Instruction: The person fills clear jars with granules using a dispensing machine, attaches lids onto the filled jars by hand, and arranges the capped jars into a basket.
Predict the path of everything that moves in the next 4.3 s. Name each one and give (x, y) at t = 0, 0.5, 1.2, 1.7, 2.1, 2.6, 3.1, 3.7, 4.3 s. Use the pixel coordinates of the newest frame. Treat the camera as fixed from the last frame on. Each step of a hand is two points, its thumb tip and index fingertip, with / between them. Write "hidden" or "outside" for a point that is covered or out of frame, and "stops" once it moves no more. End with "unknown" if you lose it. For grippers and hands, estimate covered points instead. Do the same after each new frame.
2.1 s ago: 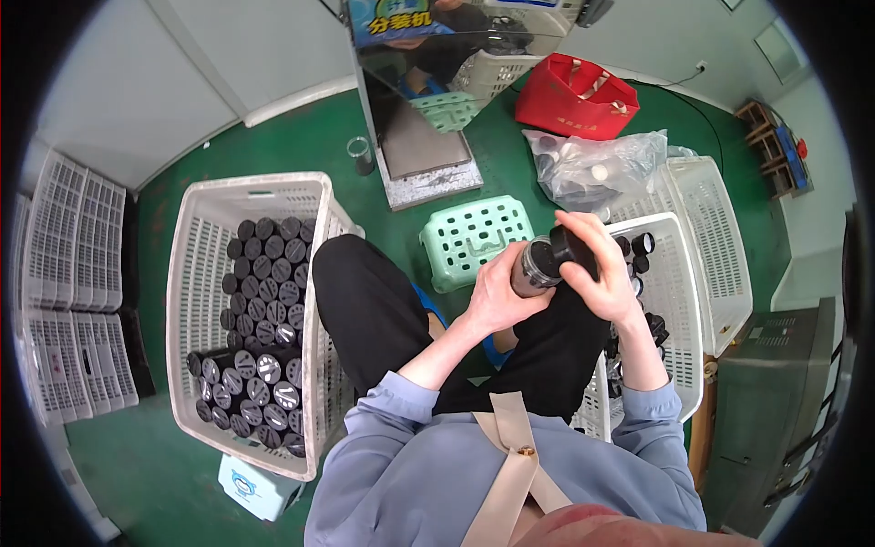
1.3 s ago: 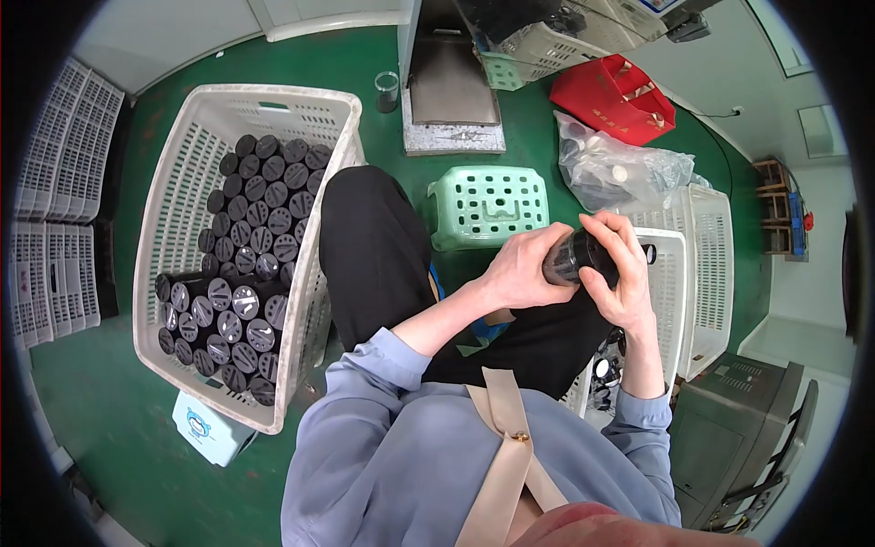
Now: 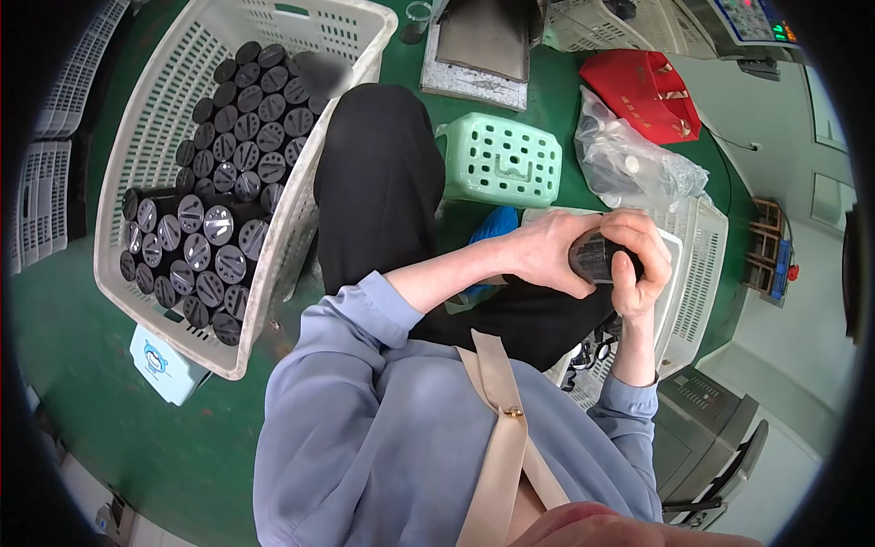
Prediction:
clear plastic jar: (589, 257) (586, 245) (563, 228) (564, 238) (562, 257) (558, 283) (554, 313) (558, 255) (158, 151)
black screw lid: (623, 260) (618, 244) (616, 233) (620, 249) (620, 266) (637, 268) (615, 282) (590, 242) (156, 135)
left hand: (586, 285)/(607, 240) (582, 272)/(589, 233) (571, 249)/(585, 208) (572, 263)/(583, 228) (562, 272)/(578, 234) (586, 281)/(600, 249) (570, 325)/(572, 307) (578, 302)/(574, 221) (173, 139)/(141, 124)
right hand: (615, 250)/(609, 230) (603, 239)/(618, 196) (610, 221)/(616, 217) (611, 241)/(617, 233) (616, 254)/(617, 250) (628, 260)/(631, 253) (596, 280)/(596, 273) (653, 302)/(676, 249) (615, 202)/(620, 196)

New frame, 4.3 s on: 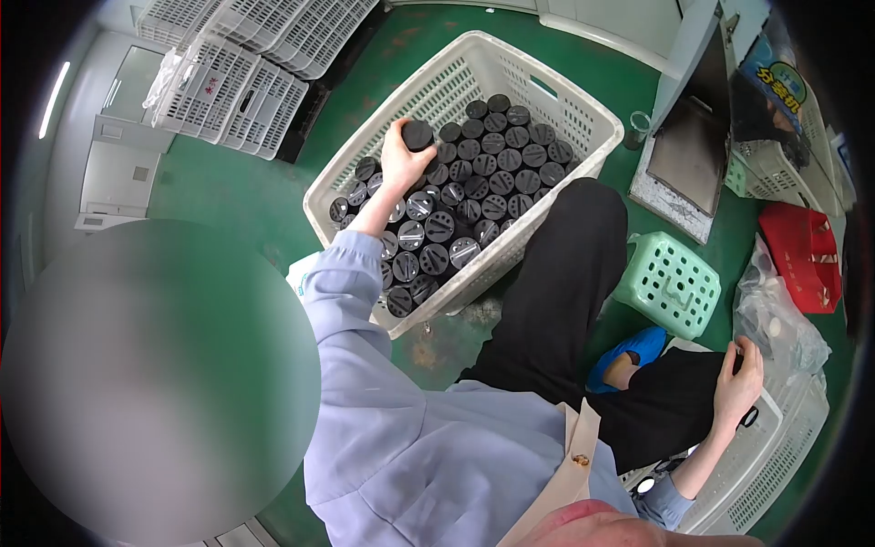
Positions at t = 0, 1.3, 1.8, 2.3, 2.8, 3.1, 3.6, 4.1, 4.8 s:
clear plastic jar: (414, 146) (447, 151) hidden hidden hidden hidden hidden hidden hidden
black screw lid: (417, 134) (452, 140) hidden hidden hidden hidden hidden hidden hidden
clear plastic jar: hidden hidden hidden (671, 439) (763, 378) (750, 295) (702, 213) (717, 205) (719, 206)
left hand: (430, 145)/(407, 118) (454, 156)/(451, 127) (638, 212)/(655, 197) (672, 264)/(687, 257) (736, 402)/(790, 337) (745, 317)/(762, 259) (716, 219)/(706, 185) (729, 218)/(716, 176) (732, 216)/(717, 180)
right hand: (737, 345)/(743, 341) (737, 435)/(733, 435) (642, 433)/(662, 425) (670, 441)/(689, 438) (782, 402)/(776, 361) (782, 328)/(770, 306) (775, 326)/(775, 311) (833, 256)/(843, 250) (796, 235)/(808, 220)

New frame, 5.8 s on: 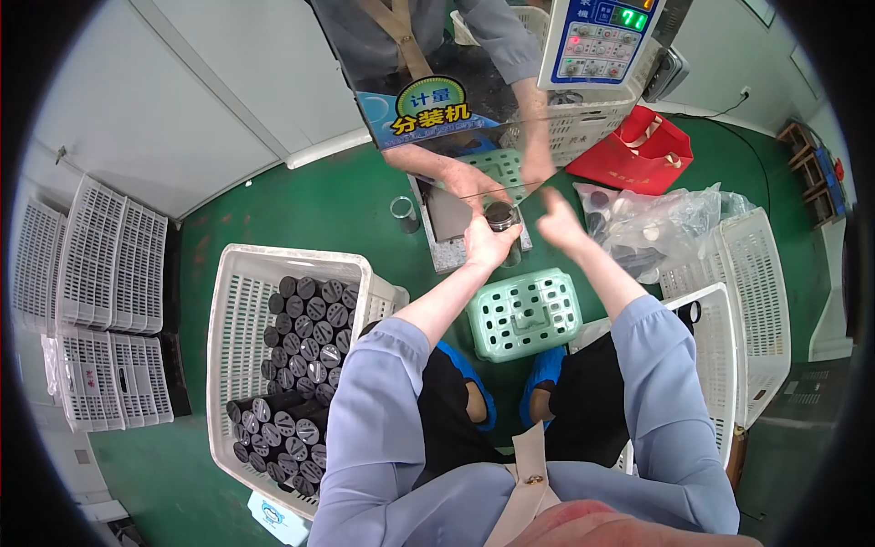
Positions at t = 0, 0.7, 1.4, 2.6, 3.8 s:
clear plastic jar: (502, 230) (498, 224) (494, 237) (533, 311) (570, 406)
black screw lid: hidden hidden hidden (642, 374) (590, 415)
left hand: (518, 229)/(488, 213) (515, 232)/(482, 210) (511, 242)/(484, 218) (550, 323)/(531, 294) (571, 418)/(571, 384)
right hand: (531, 225)/(529, 194) (572, 233)/(562, 212) (689, 359)/(692, 342) (633, 376)/(654, 369) (585, 437)/(586, 391)

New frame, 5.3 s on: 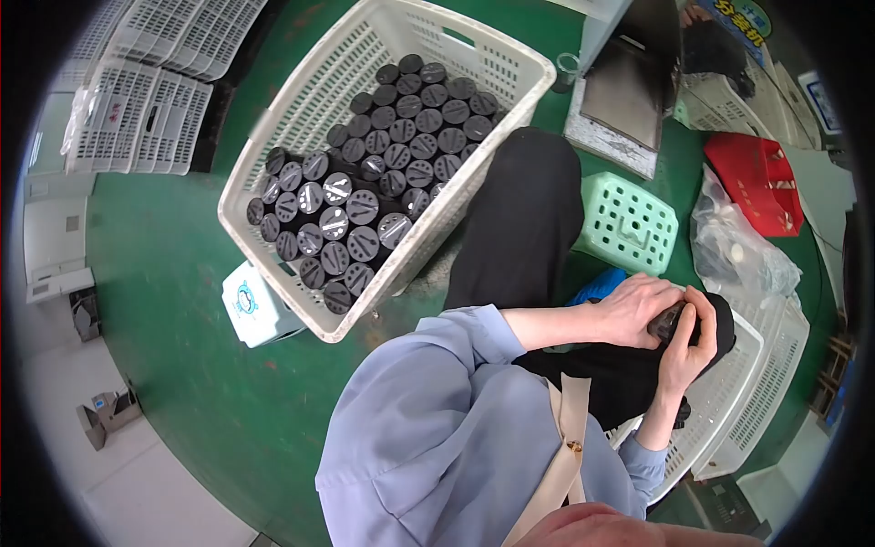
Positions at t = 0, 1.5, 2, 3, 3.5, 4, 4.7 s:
clear plastic jar: (664, 325) (632, 355) (624, 369) (530, 131) (312, 130) (326, 144) (326, 149)
black screw lid: (688, 324) (681, 346) (675, 364) (541, 102) (299, 118) (303, 138) (297, 143)
left hand: (657, 336)/(680, 301) (637, 374)/(662, 343) (635, 389)/(636, 371) (565, 166)/(538, 90) (313, 128)/(297, 106) (313, 151)/(306, 130) (313, 149)/(297, 141)
right hand: (686, 309)/(689, 294) (667, 331)/(674, 322) (664, 346)/(668, 346) (749, 296)/(759, 279) (732, 314)/(733, 301) (732, 317)/(733, 305) (734, 332)/(733, 314)

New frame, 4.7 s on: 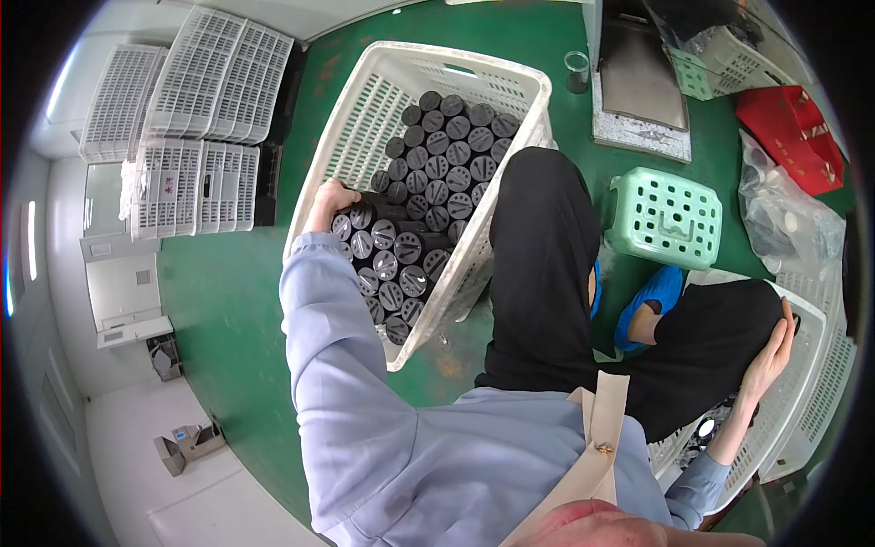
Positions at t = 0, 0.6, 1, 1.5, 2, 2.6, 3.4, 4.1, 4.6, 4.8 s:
clear plastic jar: hidden hidden (722, 362) (721, 363) (760, 376) (732, 180) (684, 120) stops
left hand: (358, 199)/(343, 193) (360, 140)/(345, 129) (516, 135)/(523, 113) (560, 194)/(570, 174) (656, 226)/(671, 208) (734, 213)/(734, 151) (698, 126)/(670, 81) (698, 132)/(667, 84) (694, 134)/(667, 86) (696, 129)/(673, 95)
right hand: (785, 320)/(784, 299) (713, 385)/(718, 387) (721, 361)/(723, 366) (712, 361)/(724, 368) (751, 378)/(772, 378) (794, 219)/(817, 185) unknown

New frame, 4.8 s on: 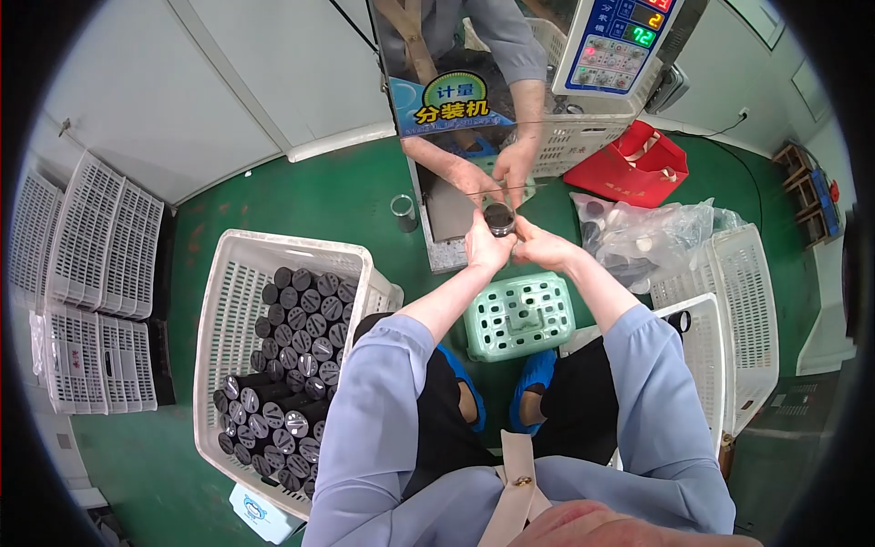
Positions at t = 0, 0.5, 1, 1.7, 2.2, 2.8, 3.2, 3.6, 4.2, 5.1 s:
clear plastic jar: (500, 227) (501, 226) (494, 224) (496, 237) (531, 307) (518, 308) (527, 337) (552, 376) (552, 383) (553, 397)
black screw lid: hidden hidden hidden hidden hidden hidden (620, 408) (687, 390) (578, 381) (568, 398)
left hand: (513, 236)/(486, 213) (515, 234)/(479, 205) (506, 234)/(478, 209) (511, 245)/(485, 217) (544, 322)/(533, 286) (535, 322)/(523, 303) (542, 348)/(524, 323) (554, 390)/(546, 355) (548, 401)/(542, 364) (556, 415)/(551, 380)
right hand: (519, 242)/(509, 212) (506, 243)/(499, 223) (534, 245)/(530, 227) (606, 247)/(605, 217) (649, 403)/(653, 394) (613, 415)/(623, 405) (616, 417)/(625, 411) (696, 392)/(695, 367) (588, 358)/(570, 355) (560, 395)/(557, 378)

